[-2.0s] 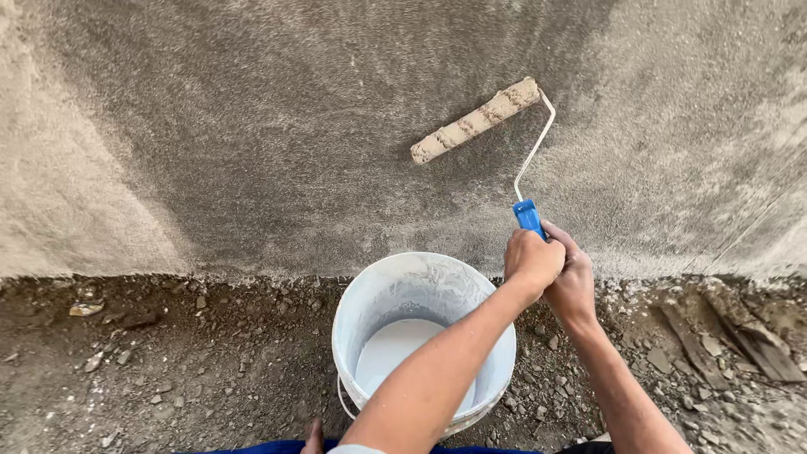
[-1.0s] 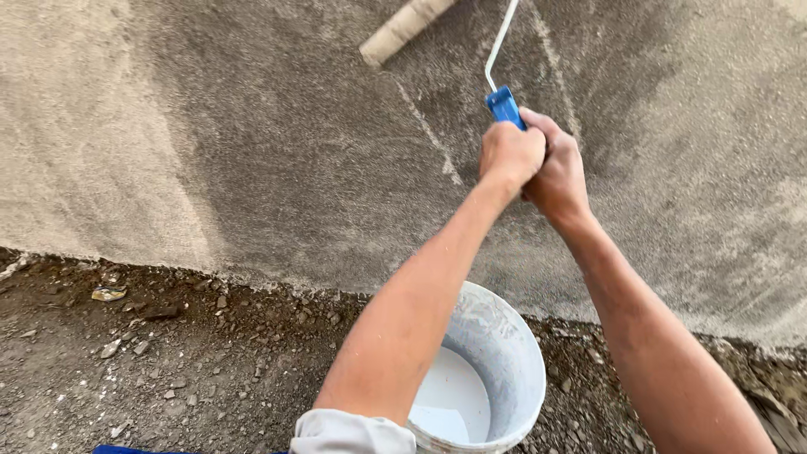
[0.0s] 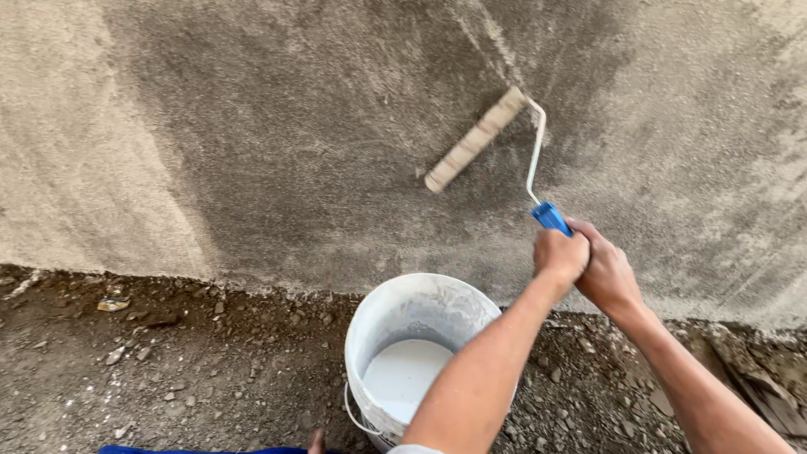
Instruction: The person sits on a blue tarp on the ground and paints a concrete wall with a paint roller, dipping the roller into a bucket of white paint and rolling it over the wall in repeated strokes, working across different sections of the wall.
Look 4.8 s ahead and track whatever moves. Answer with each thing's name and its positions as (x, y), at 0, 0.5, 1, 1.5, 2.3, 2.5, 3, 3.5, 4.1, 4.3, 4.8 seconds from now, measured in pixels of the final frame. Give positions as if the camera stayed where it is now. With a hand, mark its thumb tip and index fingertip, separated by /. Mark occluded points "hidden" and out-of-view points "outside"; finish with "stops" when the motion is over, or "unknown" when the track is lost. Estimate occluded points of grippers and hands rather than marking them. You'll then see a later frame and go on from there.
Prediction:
paint roller with blue handle: (485, 130) (536, 181) (481, 129) (292, 5) (548, 96) (563, 159) (558, 216) (530, 37) (508, 139) (519, 213) (458, 158)
left hand: (577, 232)/(572, 242) (620, 283)/(612, 293) (569, 231)/(561, 241) (423, 78)/(426, 96) (646, 207)/(627, 216) (634, 275)/(624, 286) (616, 319)/(597, 321) (579, 174)/(563, 187) (565, 255)/(546, 262) (575, 316)/(564, 320) (536, 260)/(523, 265)
right hand: (573, 255)/(570, 219) (613, 309)/(612, 271) (559, 254)/(561, 216) (416, 106)/(404, 71) (635, 224)/(637, 199) (631, 291)/(629, 272) (608, 340)/(614, 312) (573, 182)/(565, 165) (556, 272)/(550, 248) (569, 337)/(574, 307) (527, 279)/(527, 243)

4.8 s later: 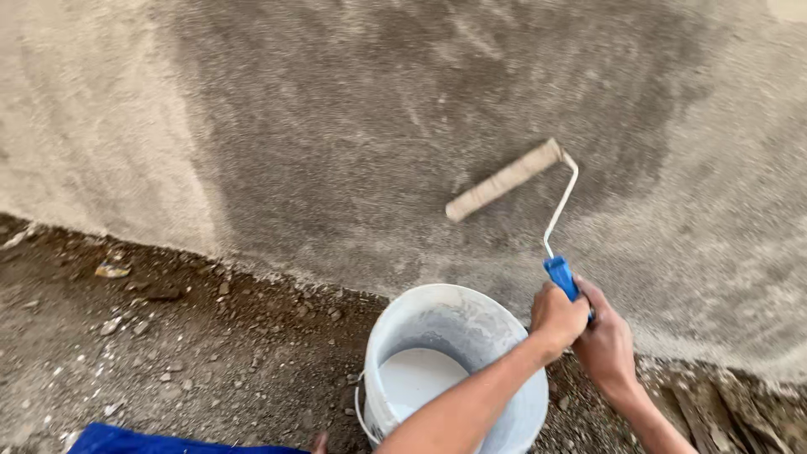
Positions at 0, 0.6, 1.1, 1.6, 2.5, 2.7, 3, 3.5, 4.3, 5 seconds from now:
paint roller with blue handle: (516, 173) (266, 1) (278, 50) (373, 167) (185, 133) (203, 138) (288, 178) (299, 187) (237, 204) (334, 215)
left hand: (585, 294)/(567, 295) (379, 254)/(386, 216) (355, 243)/(365, 224) (442, 289)/(463, 294) (246, 220)/(275, 214) (261, 228)/(293, 222) (363, 245)/(383, 250) (373, 250)/(398, 259) (318, 239)/(341, 240) (424, 275)/(440, 283)
right hand: (575, 313)/(581, 276) (369, 121)/(385, 81) (344, 184)/(360, 151) (423, 290)/(435, 251) (276, 224)/(290, 216) (303, 239)/(314, 238) (378, 277)/(389, 252) (386, 278)/(402, 278) (349, 267)/(354, 266) (413, 304)/(409, 262)

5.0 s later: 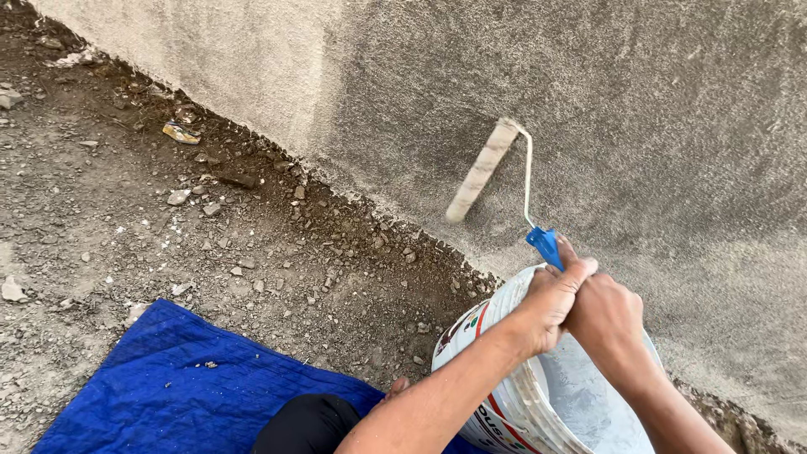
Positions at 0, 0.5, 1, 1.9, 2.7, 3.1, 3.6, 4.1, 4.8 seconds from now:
paint roller with blue handle: (489, 159) (457, 140) (551, 182) (576, 63) (567, 114) (589, 152) (665, 3) outside (697, 185)
left hand: (592, 259)/(591, 270) (568, 235)/(551, 244) (656, 335)/(624, 330) (617, 263)/(595, 237) (650, 318)/(614, 274) (654, 353)/(641, 313) (638, 271)/(608, 221) outside/(740, 4) (676, 304)/(655, 318)
right hand: (557, 284)/(564, 237) (532, 256)/(541, 225) (598, 315)/(614, 289) (568, 236)/(602, 192) (595, 272)/(620, 232) (621, 303)/(644, 274) (628, 199)/(655, 174) (791, 4)/(756, 0) (657, 325)/(660, 310)

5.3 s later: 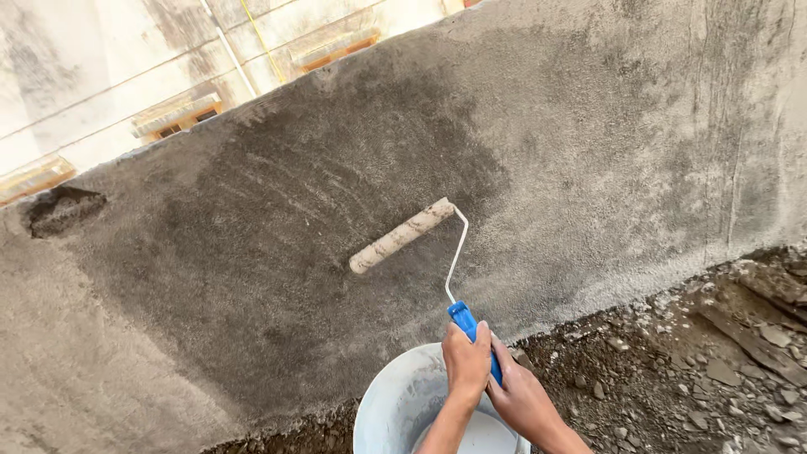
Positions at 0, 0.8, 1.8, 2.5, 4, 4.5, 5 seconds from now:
paint roller with blue handle: (412, 228) (436, 229) (428, 189) (403, 99) (433, 170) (451, 215) (472, 249)
left hand: (482, 321)/(471, 334) (477, 322)/(465, 329) (468, 282)/(453, 294) (450, 195)/(438, 211) (484, 261)/(469, 275) (501, 302)/(482, 310) (534, 329)/(529, 348)
right hand: (485, 368)/(491, 329) (482, 392)/(485, 354) (476, 364)/(478, 327) (470, 371)/(467, 327) (489, 354)/(504, 309) (507, 367)/(506, 335) (533, 372)/(536, 346)

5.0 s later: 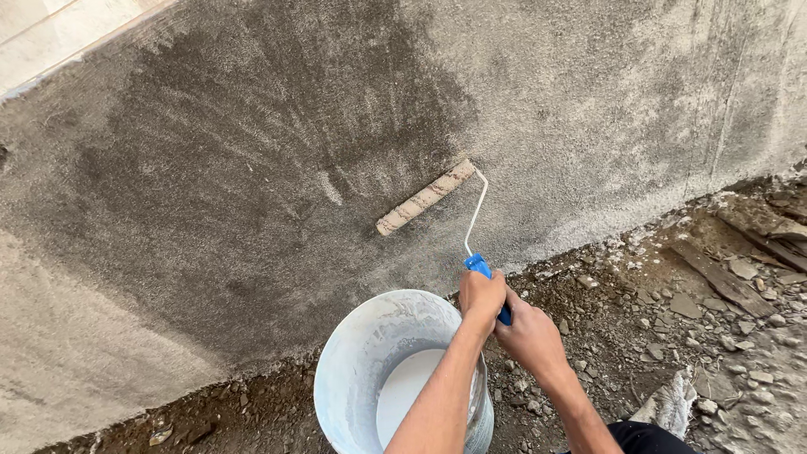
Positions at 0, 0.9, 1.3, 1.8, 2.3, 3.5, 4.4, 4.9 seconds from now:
paint roller with blue handle: (436, 190) (397, 136) (416, 162) (419, 164) (314, 141) (377, 143) (398, 155) (322, 222)
left hand: (499, 273)/(494, 290) (480, 223)/(455, 235) (500, 247)/(472, 260) (493, 290)/(474, 286) (433, 380)/(428, 368) (453, 394)/(448, 372) (354, 338)/(337, 322) (352, 341)/(336, 323)
right hand: (494, 316)/(499, 289) (469, 267)/(474, 239) (485, 283)/(490, 270) (486, 279)/(496, 253) (437, 194)/(436, 153) (504, 170)/(507, 136) (526, 171)/(518, 132) (423, 218)/(420, 184)

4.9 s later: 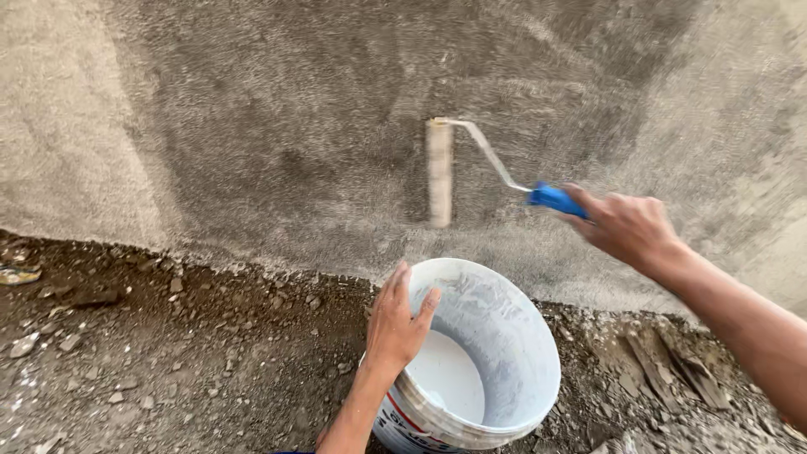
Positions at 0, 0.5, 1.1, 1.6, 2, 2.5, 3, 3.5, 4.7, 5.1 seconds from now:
paint roller with blue handle: (439, 163) (377, 172) (603, 163) (612, 143) (616, 75) (590, 144) (558, 215) (562, 204) (590, 119) outside
left hand: (435, 294)/(404, 266) (436, 295)/(405, 271) (424, 303)/(393, 274) (406, 309)/(383, 287) (417, 303)/(389, 282) (419, 300)/(389, 283) (446, 319)/(421, 282) (579, 305)/(557, 318) (578, 233)/(563, 253) (623, 128)/(592, 157)
right hand: (562, 222)/(568, 191) (501, 212)/(502, 183) (703, 264)/(729, 242) (680, 259)/(684, 255) (675, 201)/(692, 185) (613, 271)/(609, 284) (578, 325)/(582, 315) (574, 320)/(552, 323) (581, 311)/(586, 288) (589, 310)/(581, 287)

